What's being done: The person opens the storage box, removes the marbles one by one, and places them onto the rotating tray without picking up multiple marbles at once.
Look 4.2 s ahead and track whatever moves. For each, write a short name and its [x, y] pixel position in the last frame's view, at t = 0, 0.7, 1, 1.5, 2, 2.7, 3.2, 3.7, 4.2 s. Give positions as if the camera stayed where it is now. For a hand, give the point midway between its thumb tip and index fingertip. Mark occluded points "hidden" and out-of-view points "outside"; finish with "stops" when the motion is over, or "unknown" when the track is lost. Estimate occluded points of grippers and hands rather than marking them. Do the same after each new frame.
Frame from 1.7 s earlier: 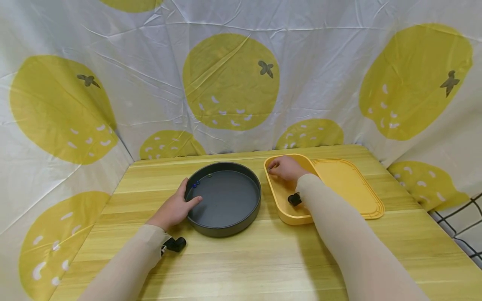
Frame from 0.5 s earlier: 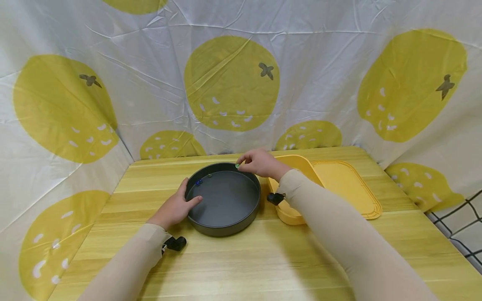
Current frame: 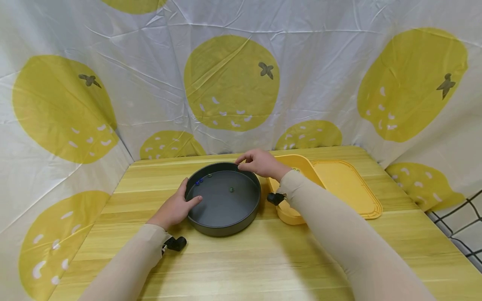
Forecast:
blue glass marble: hidden [280, 171] [280, 171] [280, 171] [280, 172] [274, 166] [255, 160] [234, 166] [203, 180]
right hand: [242, 166] [279, 162] [284, 167] [285, 173] [284, 176] [279, 168] [259, 162] [237, 168] [243, 164]

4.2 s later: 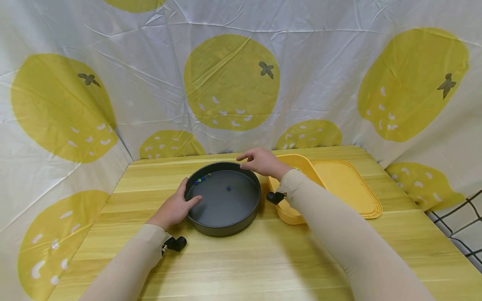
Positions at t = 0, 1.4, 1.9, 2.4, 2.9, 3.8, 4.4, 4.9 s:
dark blue glass marble: [284, 170] [284, 170] [284, 172] [277, 168] [267, 161] [231, 166] [213, 189] [213, 189]
right hand: [243, 164] [289, 172] [288, 176] [281, 171] [270, 163] [235, 168] [228, 164] [272, 149]

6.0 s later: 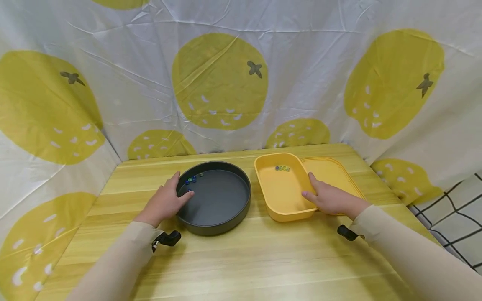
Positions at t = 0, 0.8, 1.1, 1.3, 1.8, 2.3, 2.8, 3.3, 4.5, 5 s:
clear glass marble: hidden hidden hidden hidden hidden [292, 171] [294, 174] [294, 175] [256, 159] [229, 169]
left hand: [190, 182] [287, 162] [294, 158] [296, 161] [296, 170] [298, 174] [300, 177] [301, 178] [260, 162] [233, 171]

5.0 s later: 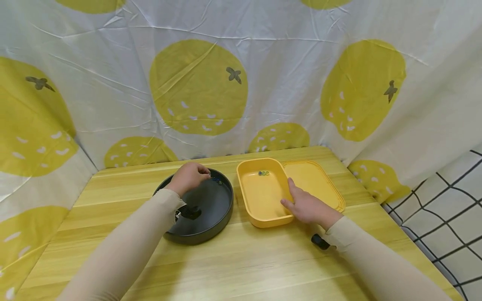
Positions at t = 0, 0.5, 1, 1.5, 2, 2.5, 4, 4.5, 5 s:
yellow-green glass marble: [267, 173] [267, 173] [267, 173] [267, 173] [267, 173] [282, 185] [282, 180] [271, 174] [242, 175]
left hand: [215, 176] [214, 176] [239, 168] [271, 174] [283, 188] [285, 191] [287, 186] [278, 177] [250, 177]

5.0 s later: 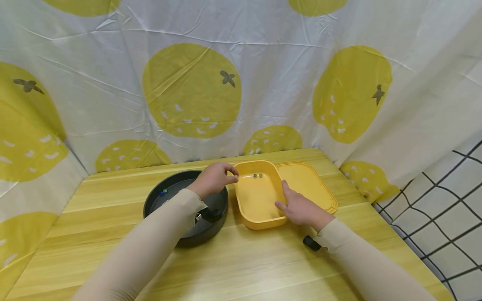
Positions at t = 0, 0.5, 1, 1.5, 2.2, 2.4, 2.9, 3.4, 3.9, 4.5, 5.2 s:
yellow-green glass marble: [236, 176] [218, 179] [210, 181] [207, 182] [206, 182] [206, 181] [214, 184] stops
clear greenish glass marble: [261, 176] [261, 176] [261, 176] [261, 176] [261, 176] [261, 176] [261, 176] [261, 176] [261, 176] [261, 176] [280, 189]
left hand: [244, 179] [226, 182] [216, 183] [212, 185] [211, 186] [212, 186] [212, 185] [244, 175] [273, 184] [277, 193] [280, 195]

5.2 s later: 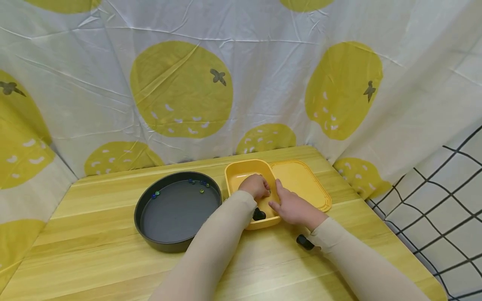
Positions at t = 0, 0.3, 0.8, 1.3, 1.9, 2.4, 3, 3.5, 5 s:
clear greenish glass marble: [268, 192] [267, 192] [267, 192] [266, 192] [268, 185] [249, 173] [199, 178] [188, 188] hidden
left hand: [274, 194] [274, 195] [274, 195] [274, 194] [275, 187] [257, 172] [207, 177] [196, 186] [256, 169]

